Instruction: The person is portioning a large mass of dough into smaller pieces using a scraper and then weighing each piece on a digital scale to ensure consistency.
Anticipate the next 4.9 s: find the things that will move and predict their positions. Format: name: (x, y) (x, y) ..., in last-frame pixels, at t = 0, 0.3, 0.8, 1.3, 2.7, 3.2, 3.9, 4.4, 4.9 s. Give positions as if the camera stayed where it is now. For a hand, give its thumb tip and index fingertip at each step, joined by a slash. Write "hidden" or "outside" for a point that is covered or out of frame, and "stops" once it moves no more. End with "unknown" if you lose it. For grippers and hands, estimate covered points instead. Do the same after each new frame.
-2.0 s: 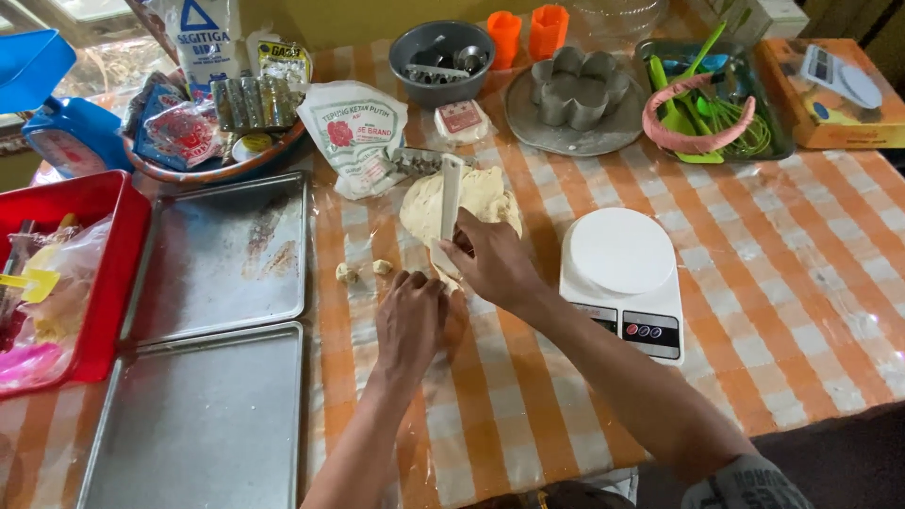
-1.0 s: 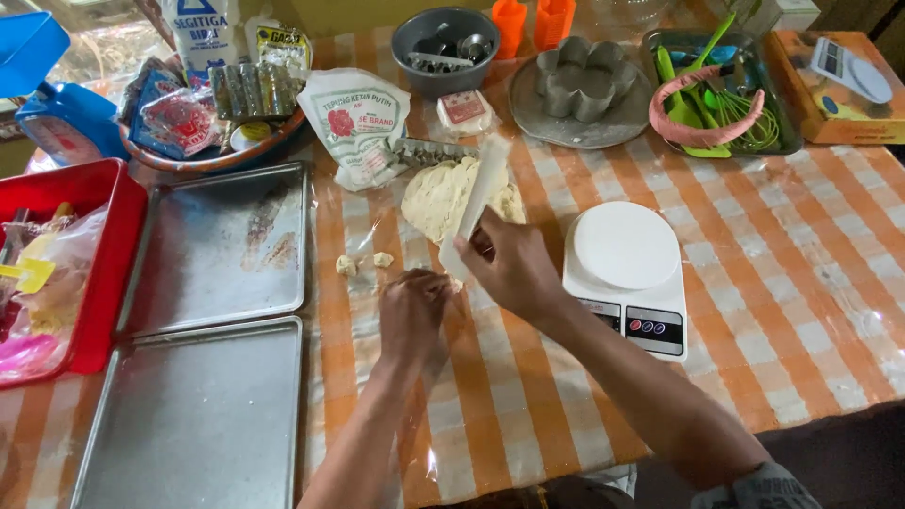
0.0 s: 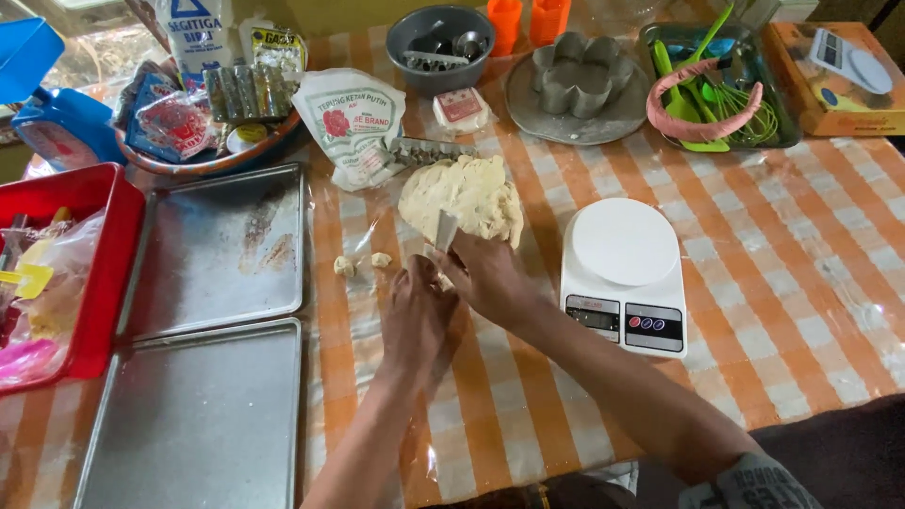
white plastic spatula: (444, 238) (451, 222) (475, 213) (477, 203) (454, 214) stops
small dough piece: (444, 281) (446, 283) (441, 275) hidden hidden (555, 221) (625, 232) stops
left hand: (454, 296)/(434, 277) (447, 299)/(432, 282) (442, 294)/(432, 275) (447, 299)/(447, 282) (427, 267)/(428, 251) (458, 301)/(448, 285) (449, 286)/(453, 285) (442, 281)/(444, 293) (443, 279)/(447, 276)
right hand: (431, 257)/(453, 259) (449, 254)/(463, 253) (472, 247)/(487, 249) (457, 233)/(477, 242) (485, 236)/(471, 217) (557, 237)/(555, 214) (660, 215)/(652, 203) (709, 206)/(698, 198) (702, 207)/(689, 199)

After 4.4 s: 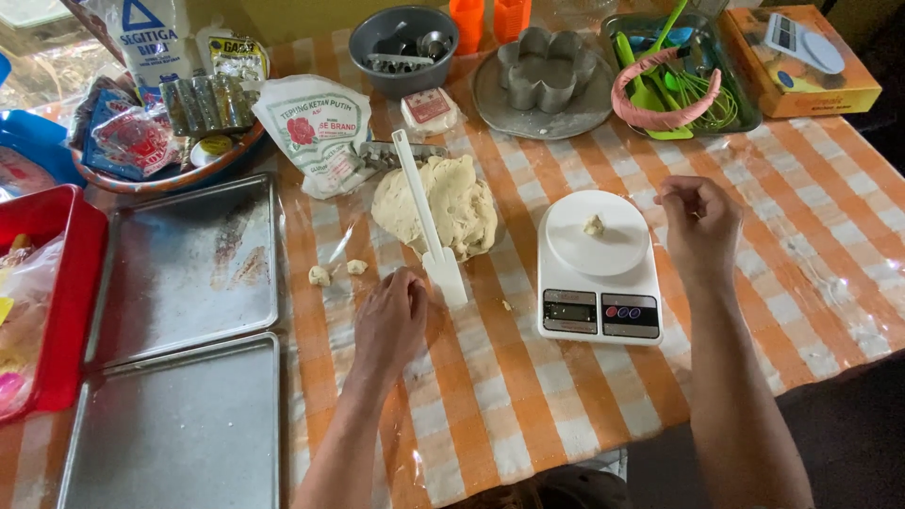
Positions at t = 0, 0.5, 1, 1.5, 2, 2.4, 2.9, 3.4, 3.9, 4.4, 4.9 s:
white plastic spatula: (426, 216) (426, 216) (426, 216) (426, 216) (426, 216) (426, 216) (426, 216) (426, 216) (416, 217) (449, 199) (513, 174)
small dough piece: (594, 225) (594, 225) (594, 225) (585, 232) (423, 272) (406, 268) (387, 263) (372, 260) stops
left hand: (416, 286)/(419, 297) (416, 283)/(422, 281) (420, 278)/(421, 291) (420, 283)/(419, 299) (441, 291)/(422, 258) (416, 277)/(410, 258) (428, 327)/(415, 340) (436, 332)/(415, 337) (428, 327)/(416, 339) (423, 301)/(423, 295) (457, 268)/(431, 267)
right hand: (672, 194)/(661, 187) (665, 195)/(653, 188) (615, 215)/(613, 204) (580, 235)/(585, 229) (430, 261)/(420, 261) (417, 311)/(405, 271) (399, 276)/(380, 270) (389, 261)/(390, 265) (403, 236)/(422, 202) (470, 244)/(476, 231) (473, 211)/(496, 180)

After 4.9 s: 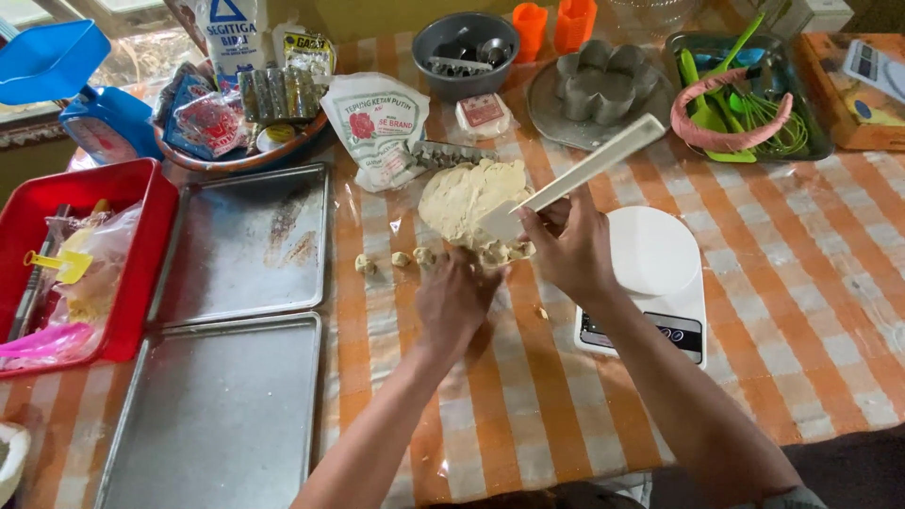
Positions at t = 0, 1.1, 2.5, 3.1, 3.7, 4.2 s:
white plastic spatula: (570, 181) (490, 216) (500, 237) stops
small dough piece: hidden hidden (487, 260) (484, 260) (578, 252) (650, 245)
left hand: (501, 269)/(474, 265) (470, 290)/(470, 282) (461, 277)/(471, 265) (461, 277)/(467, 269) (472, 295)/(471, 281) (476, 284)/(474, 280)
right hand: (526, 213)/(552, 185) (479, 251)/(481, 227) (479, 265)/(476, 252) (493, 255)/(478, 241) (626, 231)/(630, 229) (679, 236)/(674, 223)

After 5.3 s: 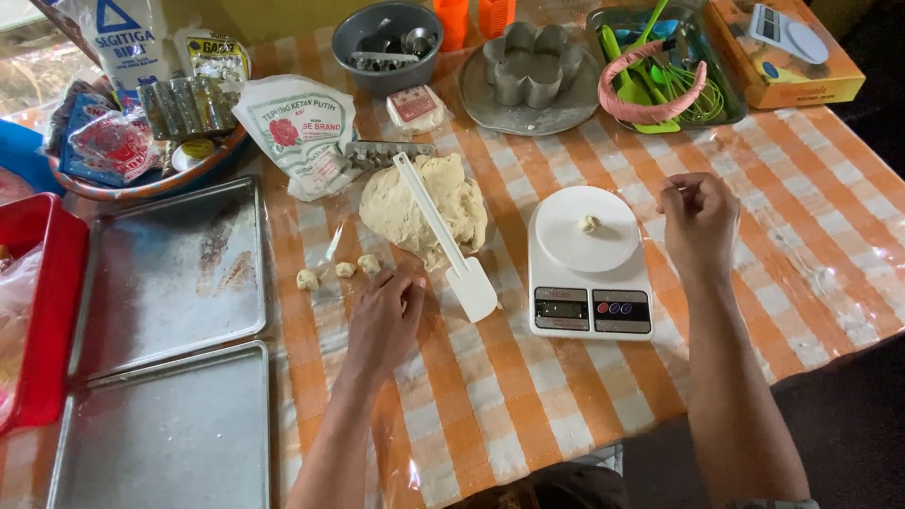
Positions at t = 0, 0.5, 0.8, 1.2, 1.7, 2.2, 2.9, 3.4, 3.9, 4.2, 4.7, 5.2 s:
white plastic spatula: (443, 236) (443, 236) (443, 236) (443, 236) (443, 236) (435, 233) (497, 170) (449, 194) (435, 188) (449, 194) (461, 206) (458, 217)
small dough piece: (588, 223) (582, 225) (550, 223) (445, 268) (316, 324) (314, 319) (311, 313) stops
left hand: (421, 279)/(413, 310) (416, 299)/(405, 324) (409, 344)/(392, 353) (409, 394)/(394, 358) (340, 361)/(295, 308) (292, 299)/(295, 299) (441, 312)/(422, 296) (438, 261)/(422, 264) (429, 271)/(422, 270) (428, 277)/(423, 278) (420, 290)/(420, 288) (419, 295)/(417, 289)
right hand: (667, 187)/(665, 188) (581, 230)/(582, 220) (547, 229)/(541, 219) (354, 310)/(347, 317) (311, 325)/(316, 315) (440, 258)/(447, 244) (448, 201)/(463, 188) (429, 217)/(443, 203) (419, 218)/(431, 208) (434, 225)/(446, 215) (442, 233)/(452, 227) (449, 250)/(460, 246)

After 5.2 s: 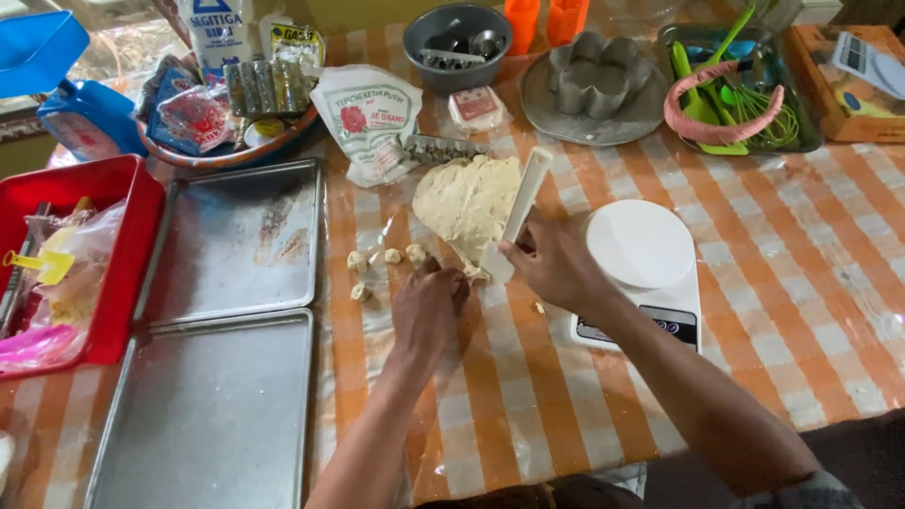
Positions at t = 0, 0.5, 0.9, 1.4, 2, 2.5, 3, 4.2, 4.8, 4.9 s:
white plastic spatula: (518, 215) (488, 214) (470, 206) (505, 222) stops
small dough piece: (475, 273) (475, 273) (467, 275) (474, 271) (481, 256) (479, 262) (482, 262) (491, 252) (647, 213) (650, 222)
left hand: (464, 288)/(462, 282) (458, 291)/(459, 288) (457, 290)/(455, 291) (479, 284)/(459, 266) (472, 258)/(470, 249) (471, 257)/(473, 262) (489, 261)/(478, 262) (490, 279)/(480, 245) (462, 322)/(461, 277) (470, 348)/(457, 301)
right hand: (504, 247)/(514, 244) (480, 241)/(493, 240) (463, 233)/(474, 231) (508, 250)/(512, 229) (476, 270)/(467, 232) (483, 281)/(470, 245) (487, 268)/(467, 245) (493, 257)/(489, 238) (650, 217)/(651, 194) (646, 225)/(649, 217)

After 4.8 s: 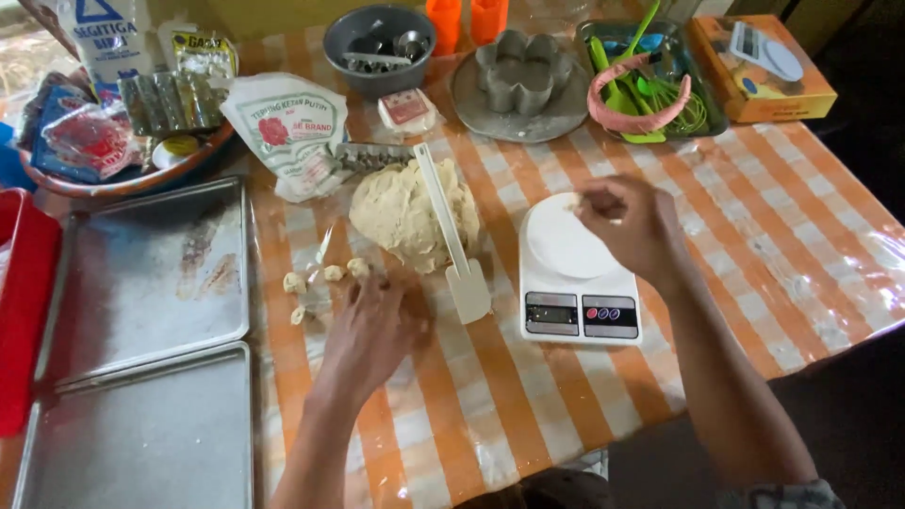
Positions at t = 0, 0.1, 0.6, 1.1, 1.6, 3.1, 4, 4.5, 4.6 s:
small dough piece: (577, 206) (581, 215) (581, 226) (583, 228) (583, 228) (585, 228) (573, 228) (446, 323) hidden
left hand: (410, 334)/(405, 288) (420, 360)/(402, 313) (399, 354)/(394, 323) (395, 348)/(384, 318) (395, 347)/(385, 317) (394, 347)/(385, 317) (414, 342)/(400, 312) (442, 332)/(444, 312) (380, 330)/(377, 306)
right hand: (580, 210)/(579, 188) (578, 218)/(580, 210) (581, 220)/(586, 214) (608, 202)/(611, 223) (606, 203)/(614, 226) (595, 213)/(602, 216) (568, 230)/(576, 230) (458, 324)/(429, 291) (473, 298)/(451, 262)

